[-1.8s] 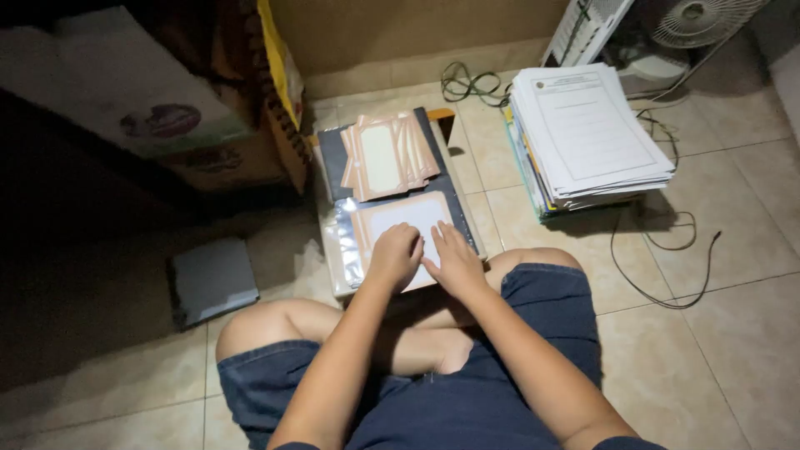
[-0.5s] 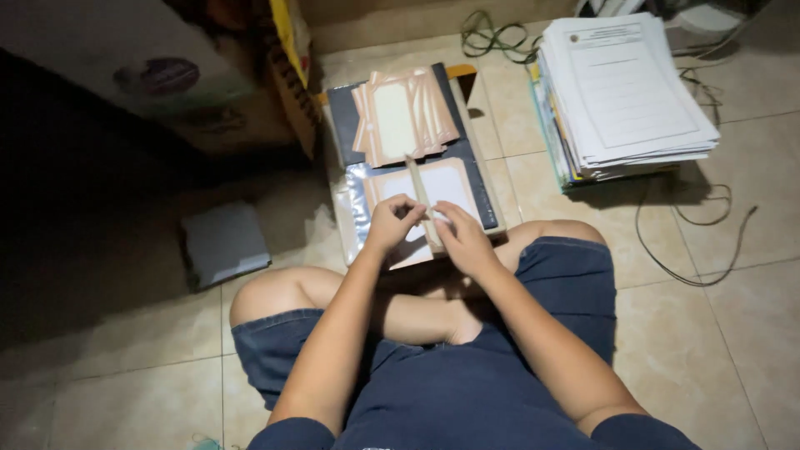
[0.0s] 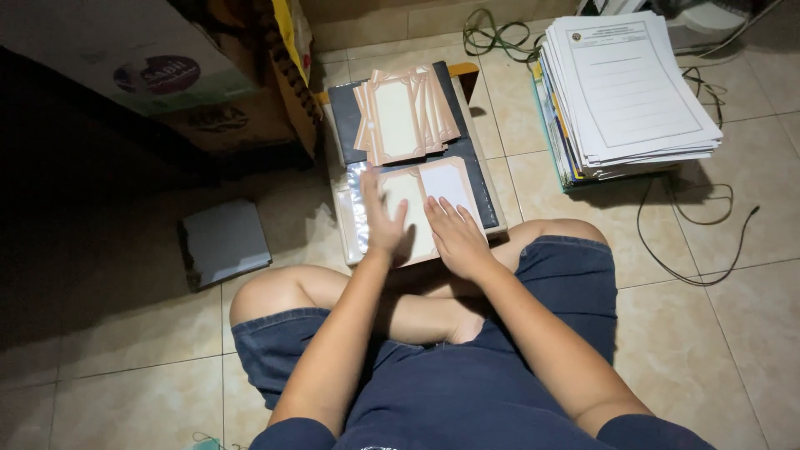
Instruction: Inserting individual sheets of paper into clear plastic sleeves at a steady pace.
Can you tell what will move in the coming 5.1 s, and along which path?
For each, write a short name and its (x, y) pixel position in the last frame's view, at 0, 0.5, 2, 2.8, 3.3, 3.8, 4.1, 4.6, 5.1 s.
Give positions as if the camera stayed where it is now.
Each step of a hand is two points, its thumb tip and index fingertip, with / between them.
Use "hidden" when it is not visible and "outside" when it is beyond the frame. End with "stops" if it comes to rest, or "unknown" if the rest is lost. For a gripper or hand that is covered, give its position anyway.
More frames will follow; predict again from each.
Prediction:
left hand: (405, 198)/(369, 168) (420, 203)/(422, 180) (409, 194)/(418, 175) (423, 202)/(420, 175) (418, 209)/(418, 179) (421, 213)/(417, 184) (425, 200)/(420, 172) (425, 226)/(420, 195) (427, 229)/(415, 197)
right hand: (436, 233)/(424, 205) (432, 219)/(426, 194) (435, 209)/(425, 183) (437, 230)/(431, 202) (430, 215)/(425, 187) (433, 211)/(427, 184) (438, 227)/(431, 201) (432, 213)/(427, 185) (436, 221)/(420, 194)

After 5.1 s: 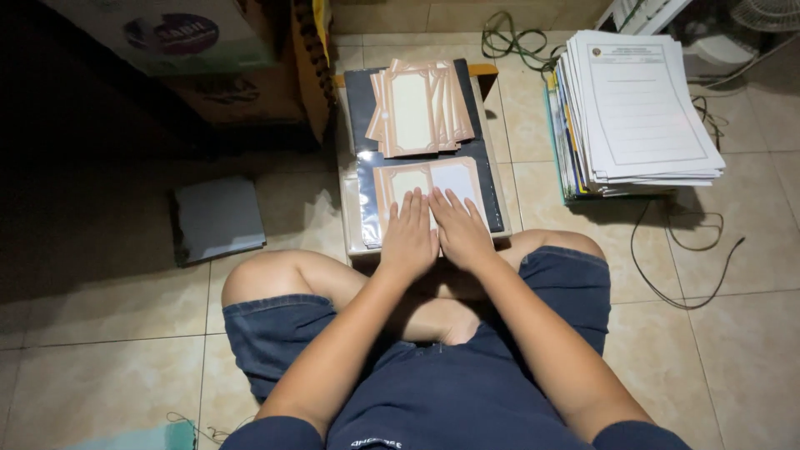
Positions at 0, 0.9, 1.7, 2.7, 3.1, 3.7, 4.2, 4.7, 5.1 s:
peach-bordered invitation card: (409, 207) (413, 205) (422, 97) (427, 109) stops
peach-bordered invitation card: (454, 183) (454, 183) (454, 183) (441, 211) (444, 211) (436, 206) (417, 214) stops
left hand: (433, 232)/(424, 198) (423, 245)/(424, 238) (427, 240)/(424, 214) (426, 238)/(400, 205) (439, 220)/(442, 207) (437, 208)/(436, 197) (408, 203)/(366, 174) (434, 215)/(431, 187) (431, 203)/(432, 174)
right hand: (443, 225)/(430, 196) (442, 214)/(442, 201) (440, 109)/(442, 106) (474, 232)/(492, 222) (475, 235)/(495, 218) (442, 241)/(441, 222) (442, 242)/(435, 217) (445, 224)/(435, 198) (450, 232)/(439, 203)

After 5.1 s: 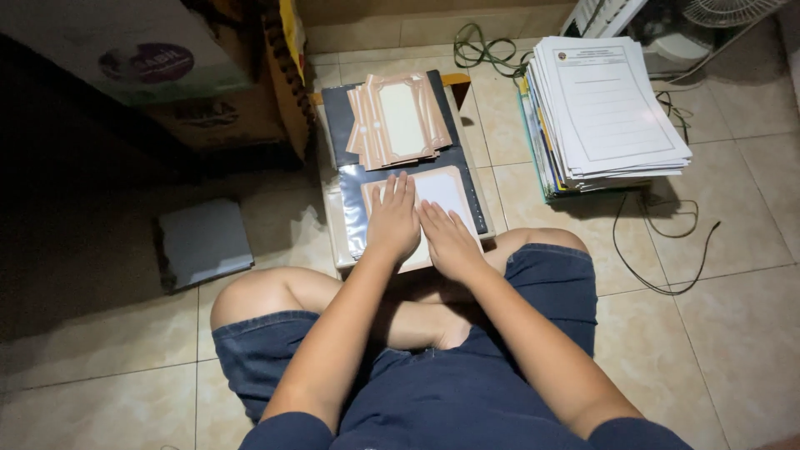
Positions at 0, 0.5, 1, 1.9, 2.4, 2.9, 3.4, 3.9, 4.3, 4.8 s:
left hand: (412, 209)/(410, 181) (412, 207)/(406, 181) (410, 206)/(406, 181) (410, 206)/(406, 181) (413, 204)/(410, 179) (423, 228)/(421, 199) (418, 222)/(414, 194) (413, 219)/(408, 190) stops
right hand: (433, 236)/(420, 209) (433, 245)/(423, 217) (434, 247)/(421, 220) (441, 262)/(425, 232) (431, 227)/(423, 201) (434, 244)/(431, 215) (430, 227)/(424, 203) (438, 251)/(418, 223) (430, 224)/(411, 196) (429, 227)/(418, 198)

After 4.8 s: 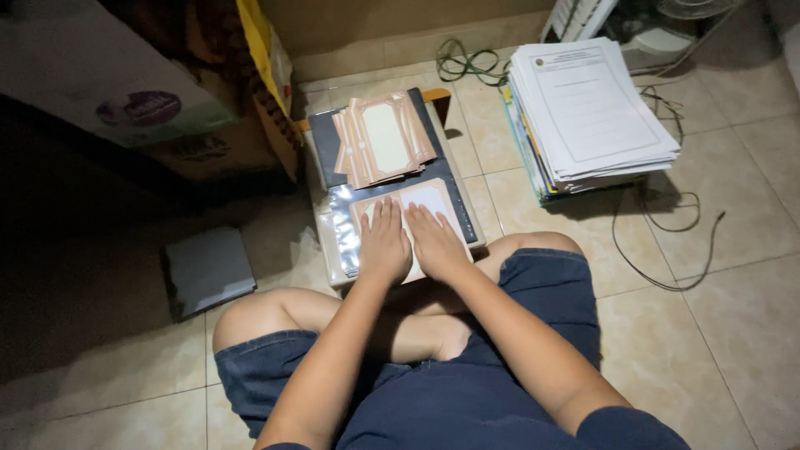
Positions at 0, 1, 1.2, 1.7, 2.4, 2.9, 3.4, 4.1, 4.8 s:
left hand: (403, 233)/(396, 205) (410, 236)/(404, 208) (408, 212)/(402, 188) (412, 237)/(406, 209) (410, 239)/(403, 211) (411, 240)/(404, 212) (408, 247)/(399, 217) stops
right hand: (420, 239)/(407, 212) (417, 237)/(412, 211) (430, 264)/(421, 236) (417, 236)/(413, 211) (416, 239)/(410, 214) (421, 237)/(415, 212) (426, 251)/(404, 227) (426, 249)/(407, 223) (424, 253)/(414, 227)

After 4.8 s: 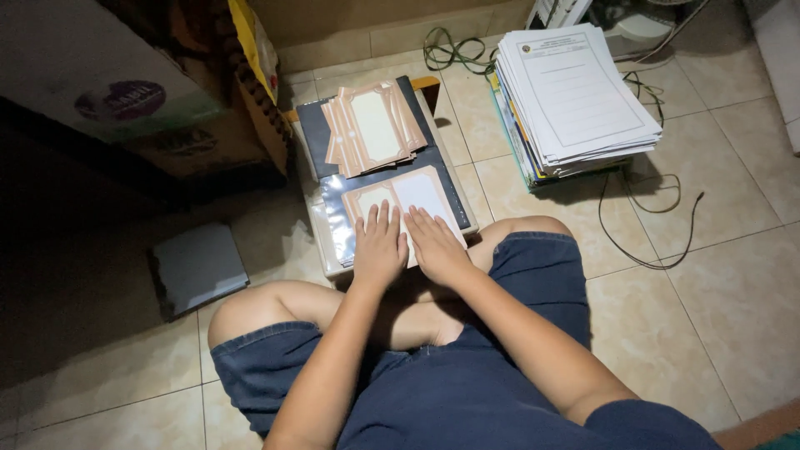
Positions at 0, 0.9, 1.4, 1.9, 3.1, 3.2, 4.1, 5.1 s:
peach-bordered invitation card: (380, 226) (387, 200) (375, 118) stops
peach-bordered invitation card: (420, 196) (420, 196) (420, 196) (420, 196) (420, 196) (420, 196) (413, 205) (410, 210)
left hand: (403, 237)/(395, 210) (414, 254)/(401, 232) (408, 257)/(405, 234) (397, 234)/(400, 212) (416, 250)/(425, 242) (420, 249)/(429, 242) (409, 221)/(412, 223) (402, 208)/(406, 217)
right hand: (416, 242)/(405, 216) (412, 216)/(409, 220) (409, 133)/(417, 126) (428, 232)/(423, 213) (428, 231)/(424, 213) (428, 232)/(424, 214) (443, 226)/(465, 203) (432, 256)/(417, 228)

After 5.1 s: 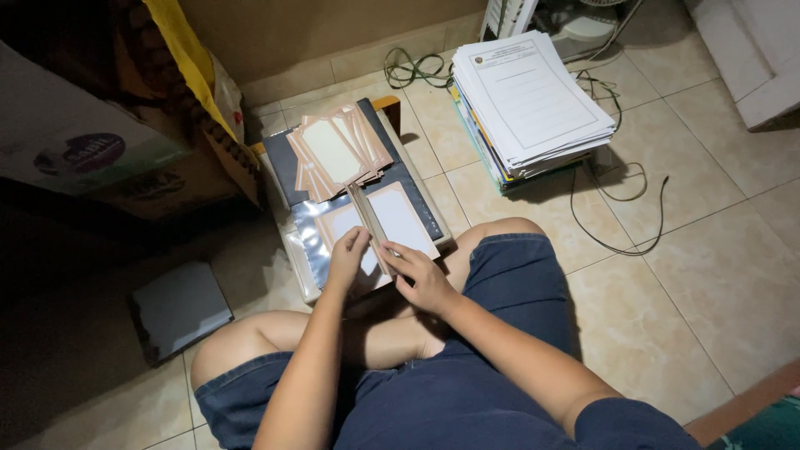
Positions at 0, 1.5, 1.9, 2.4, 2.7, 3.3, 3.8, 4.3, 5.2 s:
peach-bordered invitation card: (370, 233) (355, 244) (356, 250) (356, 251) (355, 251) stops
left hand: (366, 231)/(373, 239) (369, 241)/(364, 216) (369, 241)/(362, 215) (368, 239)/(358, 212) (364, 240)/(355, 213) (370, 241)/(362, 214) (368, 237)/(360, 212) stops
right hand: (397, 275)/(378, 250) (402, 269)/(379, 247) (391, 261)/(373, 237) (393, 260)/(373, 235) (380, 246)/(365, 221) (376, 240)/(368, 216) (375, 241)/(369, 215) (387, 262)/(377, 237) (373, 233)/(362, 208)

